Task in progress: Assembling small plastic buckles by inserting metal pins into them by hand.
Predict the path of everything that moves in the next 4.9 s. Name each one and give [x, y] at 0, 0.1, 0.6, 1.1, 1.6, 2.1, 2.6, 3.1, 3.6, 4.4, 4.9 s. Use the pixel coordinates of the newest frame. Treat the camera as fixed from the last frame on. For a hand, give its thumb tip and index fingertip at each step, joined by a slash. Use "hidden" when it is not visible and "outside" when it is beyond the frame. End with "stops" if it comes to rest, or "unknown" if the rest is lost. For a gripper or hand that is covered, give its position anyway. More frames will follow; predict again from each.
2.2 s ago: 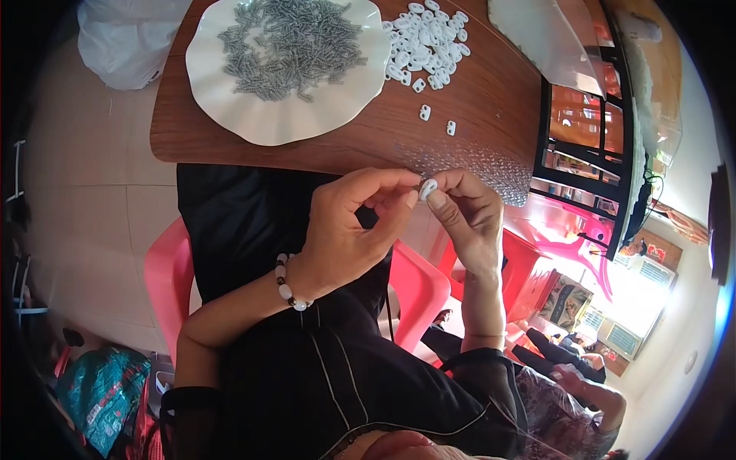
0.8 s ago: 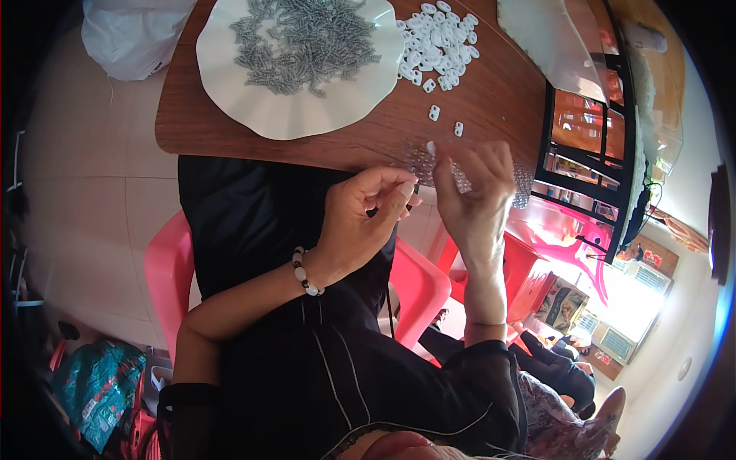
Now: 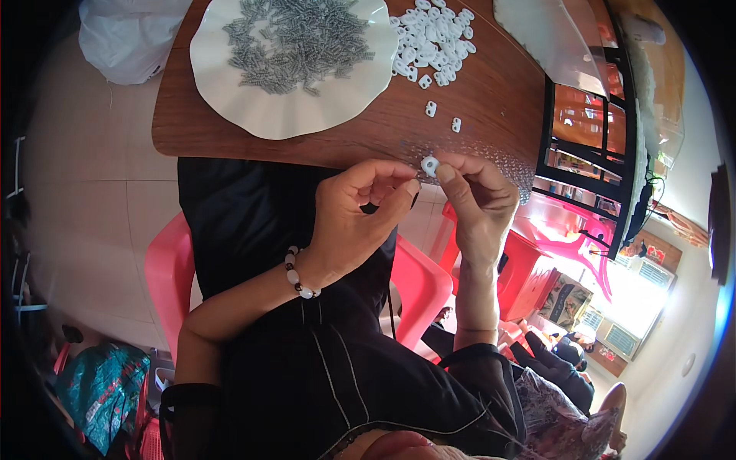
white oval buckle shell: [430, 167] [428, 170] [418, 173] [419, 173] [421, 159] [410, 160] [426, 171] [418, 177] [414, 179] [409, 125] [411, 123]
small metal spring: [419, 177] [420, 179] [417, 187] [415, 194] [413, 201] [413, 193] [413, 184] hidden hidden [403, 181] [417, 208]
left hand: [408, 189]/[410, 175] [409, 191]/[410, 176] [407, 193]/[411, 179] [406, 196]/[410, 181] [402, 198]/[405, 191] [399, 193]/[403, 189] [403, 192]/[406, 179] [408, 198]/[410, 182] [405, 196]/[407, 184] [401, 189]/[397, 187] [412, 210]/[411, 212]
right hand: [442, 171]/[440, 159] [440, 176]/[440, 162] [428, 183]/[430, 167] [429, 184]/[430, 166] [435, 168]/[434, 156] [429, 172]/[420, 157] [435, 176]/[427, 158] [431, 182]/[426, 164] [427, 184]/[423, 169] [422, 133]/[422, 118] [425, 217]/[426, 204]

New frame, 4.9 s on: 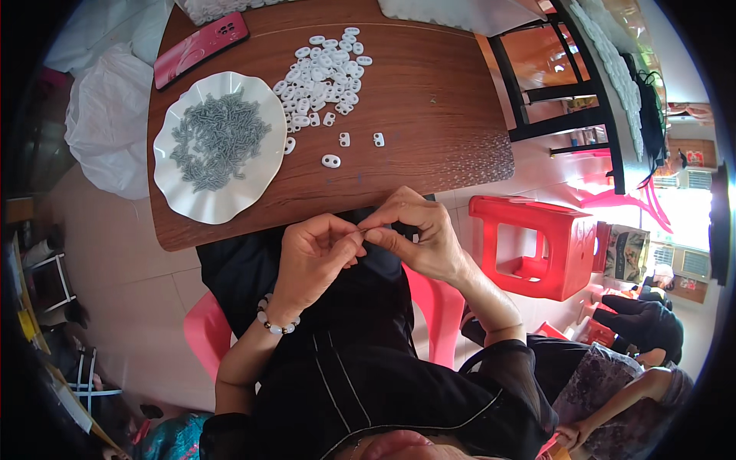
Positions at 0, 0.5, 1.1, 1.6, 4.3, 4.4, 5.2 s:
white rectangular buckle insert: [378, 139] [378, 139] [380, 138] hidden [362, 241] stops
small metal spring: [362, 232] [352, 228] [339, 222] [340, 216] [359, 239] stops
left hand: [359, 236]/[362, 237] [349, 232]/[356, 234] [332, 223]/[337, 225] [333, 219]/[337, 219] [352, 243]/[351, 238] [352, 242]/[352, 239] [354, 239]/[356, 242]
right hand: [371, 238]/[368, 226] [369, 239]/[368, 226] [384, 142]/[390, 132] [386, 173]/[388, 171] [373, 234]/[371, 205] stops

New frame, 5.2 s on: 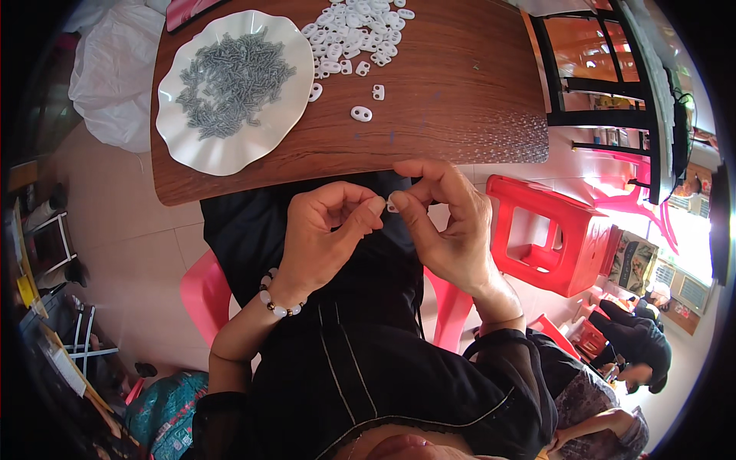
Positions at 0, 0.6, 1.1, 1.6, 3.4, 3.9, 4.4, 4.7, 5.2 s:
right hand: [404, 201]/[405, 171] [398, 195]/[397, 183] [397, 200]/[397, 190] [398, 200]/[399, 198] [402, 200]/[409, 199] [401, 199]/[407, 200] stops

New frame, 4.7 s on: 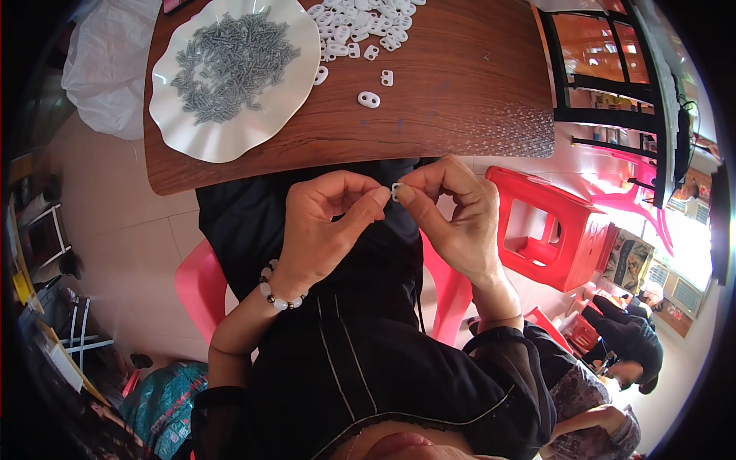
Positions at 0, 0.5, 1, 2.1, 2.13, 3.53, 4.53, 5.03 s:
white rectangular buckle insert: [397, 192] [396, 193] [394, 191] [427, 73] stops
white rectangular buckle insert: [388, 78] [388, 78] [388, 78] [388, 78] [388, 78] [408, 191] [393, 190] [387, 186]
small metal spring: hidden hidden hidden [372, 172] [372, 171] [392, 192] [386, 192] hidden
left hand: [384, 194]/[384, 196] [384, 196]/[382, 197] [383, 192]/[383, 194] [365, 175]/[364, 177] [365, 174]/[364, 177] [383, 192]/[385, 195] [381, 197]/[380, 196] [377, 193]/[376, 195]
right hand: [407, 192]/[412, 192] [406, 195]/[410, 191] [403, 193]/[408, 190] [438, 73]/[442, 64] [436, 70]/[440, 61] [416, 196]/[415, 190] [402, 196]/[404, 190] [396, 192]/[396, 189]

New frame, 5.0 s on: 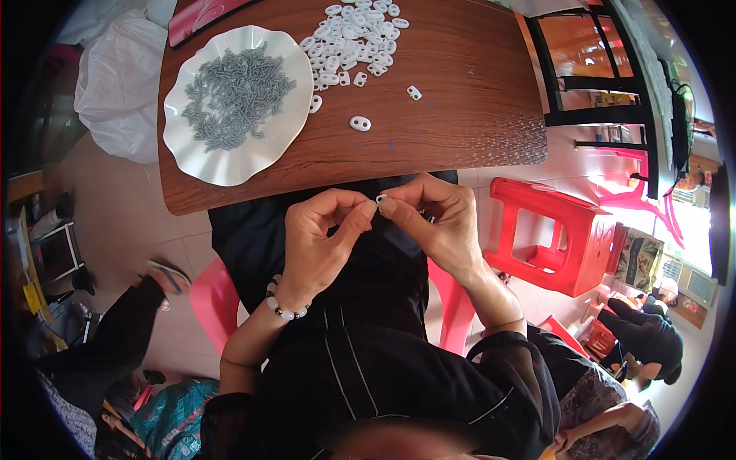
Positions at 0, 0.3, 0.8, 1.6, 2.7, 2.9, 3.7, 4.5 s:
white rectangular buckle insert: [382, 202] [381, 200] [384, 194] [412, 139] [382, 123] stops
left hand: [372, 209]/[372, 210] [372, 206]/[372, 208] [373, 197]/[374, 197] [306, 205]/[310, 203] [360, 210]/[358, 216] [346, 180]/[350, 197] [354, 184]/[361, 191] [346, 190]/[350, 185]
right hand: [390, 207]/[390, 204] [389, 204]/[391, 201] [392, 198]/[392, 195] [422, 140]/[413, 139] [396, 115]/[396, 111] [391, 111]/[390, 99] [374, 185]/[377, 179] [379, 80]/[370, 71]

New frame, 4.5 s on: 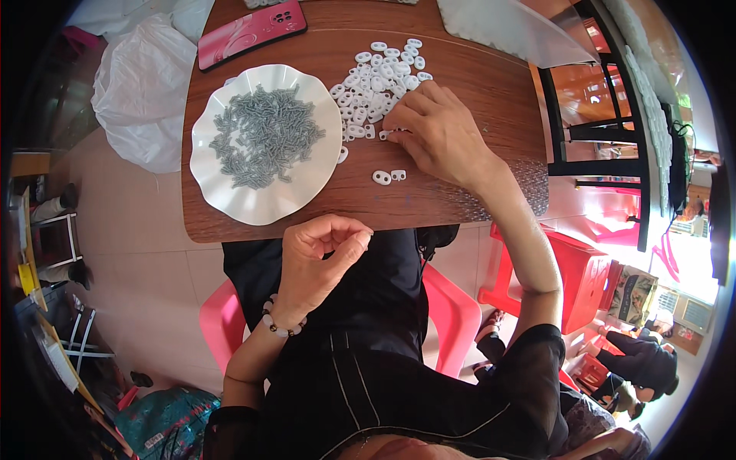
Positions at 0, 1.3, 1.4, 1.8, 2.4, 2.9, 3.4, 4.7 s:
white oval buckle shell: [382, 177] [382, 177] [382, 177] [382, 177] [382, 177] [383, 177] [391, 203] hidden
white rectangular buckle insert: hidden [407, 235] [405, 235] [401, 237] [405, 227] [437, 214] [441, 215] [417, 238]
small metal spring: [373, 232] [401, 236] [400, 235] [395, 236] [397, 228] [427, 214] [432, 215] [407, 238]
left hand: [365, 239]/[369, 234] [393, 241]/[394, 238] [393, 241]/[394, 239] [391, 243]/[390, 239] [388, 231]/[395, 228] [382, 192]/[386, 164] [389, 198]/[389, 196] [386, 228]/[389, 219]
right hand: [402, 135]/[395, 125] [417, 237]/[414, 236] [416, 237]/[414, 237] [409, 239]/[412, 239] [413, 228]/[409, 227] [444, 215]/[438, 215] [450, 215]/[442, 215] [428, 233]/[419, 240]

